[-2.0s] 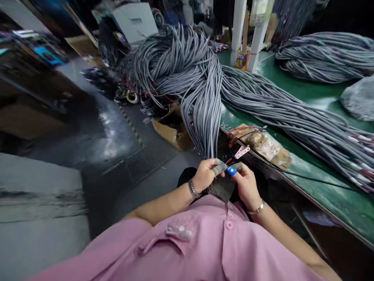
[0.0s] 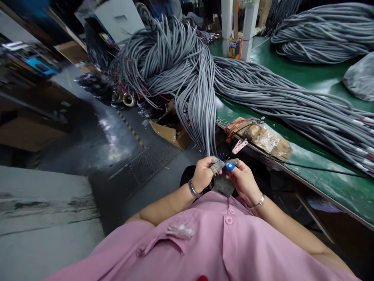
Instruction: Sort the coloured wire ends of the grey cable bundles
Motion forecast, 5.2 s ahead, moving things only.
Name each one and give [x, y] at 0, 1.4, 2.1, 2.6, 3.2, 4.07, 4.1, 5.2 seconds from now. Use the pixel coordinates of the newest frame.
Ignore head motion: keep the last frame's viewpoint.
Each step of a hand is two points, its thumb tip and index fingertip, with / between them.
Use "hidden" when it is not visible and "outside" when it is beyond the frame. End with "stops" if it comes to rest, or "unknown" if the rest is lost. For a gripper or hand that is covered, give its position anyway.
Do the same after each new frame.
grey cable with coloured wire ends: [212, 153] [214, 145] stops
left hand: [223, 164]/[221, 171] [231, 162]/[230, 165] [230, 164]/[228, 167] [230, 160]/[229, 164] [230, 160]/[228, 165] [230, 157]/[228, 162] stops
right hand: [227, 164]/[228, 165] [248, 141]/[239, 144] [246, 142]/[238, 146] [246, 141]/[238, 144] [247, 141]/[239, 143] [249, 141]/[241, 145] [249, 141]/[241, 145] [245, 140]/[239, 143]

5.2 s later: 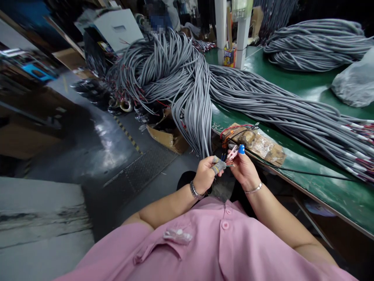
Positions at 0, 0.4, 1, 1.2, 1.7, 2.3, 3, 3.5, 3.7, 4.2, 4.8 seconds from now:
left hand: [225, 164]/[222, 168] [223, 166]/[221, 171] [224, 163]/[222, 168] [224, 163]/[223, 168] [223, 165]/[222, 169] [221, 166]/[219, 171] [224, 175]/[222, 179] [225, 174]/[223, 176] [221, 169]/[219, 175] [221, 168]/[220, 173] [219, 166]/[218, 171]
right hand: [239, 146]/[234, 150] [245, 147]/[233, 152] [242, 147]/[231, 151] [241, 147]/[232, 149] [246, 146]/[234, 151] [231, 160]/[227, 163] [226, 170]/[225, 169] [222, 166]/[223, 167] [221, 164]/[222, 166] [219, 162]/[219, 163] [223, 164]/[223, 164]

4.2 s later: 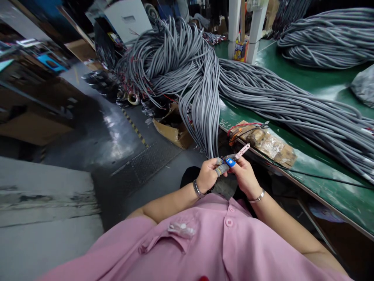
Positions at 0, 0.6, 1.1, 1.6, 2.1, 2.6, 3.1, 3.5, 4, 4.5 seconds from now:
grey cable with coloured wire ends: [213, 155] [214, 153] [214, 152] [218, 150] [219, 149] [218, 151] [218, 149] [218, 151] [217, 155] [217, 155]
left hand: [229, 166]/[227, 171] [227, 165]/[225, 169] [227, 162]/[226, 167] [233, 165]/[231, 169] [237, 164]/[235, 168] [236, 167]/[233, 171] [235, 163]/[233, 166] [235, 164]/[232, 169] [234, 175]/[231, 178] [233, 169]/[230, 173]
right hand: [228, 161]/[227, 161] [231, 162]/[231, 163] [230, 168]/[231, 170] [249, 149]/[240, 154] [252, 146]/[239, 150] [253, 146]/[240, 150] [253, 146]/[239, 150] [255, 148]/[238, 154] [232, 170]/[231, 170] [237, 169]/[236, 167]

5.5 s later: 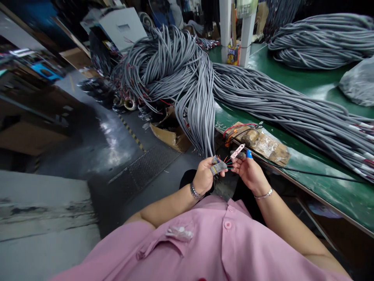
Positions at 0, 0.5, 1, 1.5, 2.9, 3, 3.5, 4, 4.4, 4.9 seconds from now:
right hand: [246, 152]/[235, 157] [246, 146]/[234, 151] [252, 146]/[235, 152] [244, 147]/[235, 151] [232, 165]/[228, 163] [235, 164]/[230, 162] [228, 162]/[227, 165] [227, 165]/[228, 166] [225, 166]/[226, 165] [228, 163]/[228, 167]

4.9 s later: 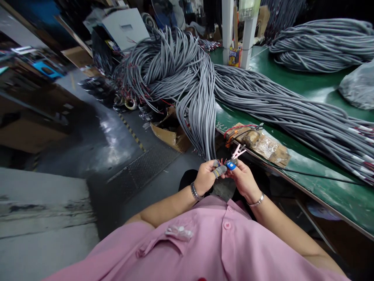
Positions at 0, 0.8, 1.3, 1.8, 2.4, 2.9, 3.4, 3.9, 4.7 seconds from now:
grey cable with coloured wire ends: [211, 156] [211, 153] [213, 152] [214, 154] [214, 152] [214, 154] [213, 151] [215, 154] [250, 186]
left hand: [227, 168]/[225, 172] [224, 165]/[223, 169] [233, 163]/[230, 168] [234, 166]/[231, 170] [231, 163]/[229, 167] [230, 165]/[228, 168] [229, 161]/[227, 166] [229, 164]/[227, 167] [270, 244]/[269, 228]
right hand: [229, 164]/[229, 167] [235, 162]/[233, 165] [248, 147]/[236, 153] [249, 147]/[237, 152] [245, 148]/[237, 149] [250, 148]/[237, 152] [245, 149]/[238, 149] [251, 148]/[238, 151] [322, 124]/[300, 128]

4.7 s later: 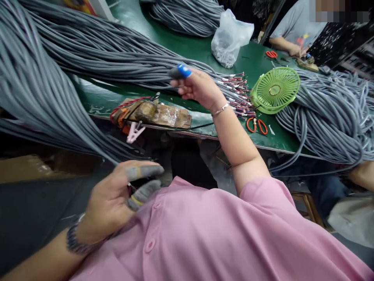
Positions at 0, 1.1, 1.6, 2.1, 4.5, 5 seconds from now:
grey cable with coloured wire ends: [108, 158] [122, 170] [122, 170] [122, 170] hidden hidden
left hand: [170, 191]/[170, 179] [265, 237]/[290, 245] outside/[286, 255] unknown
right hand: [183, 70]/[173, 79] [209, 74]/[198, 83] [206, 73]/[197, 79] [207, 72]/[199, 75] [215, 61]/[205, 59] [214, 62]/[204, 60]

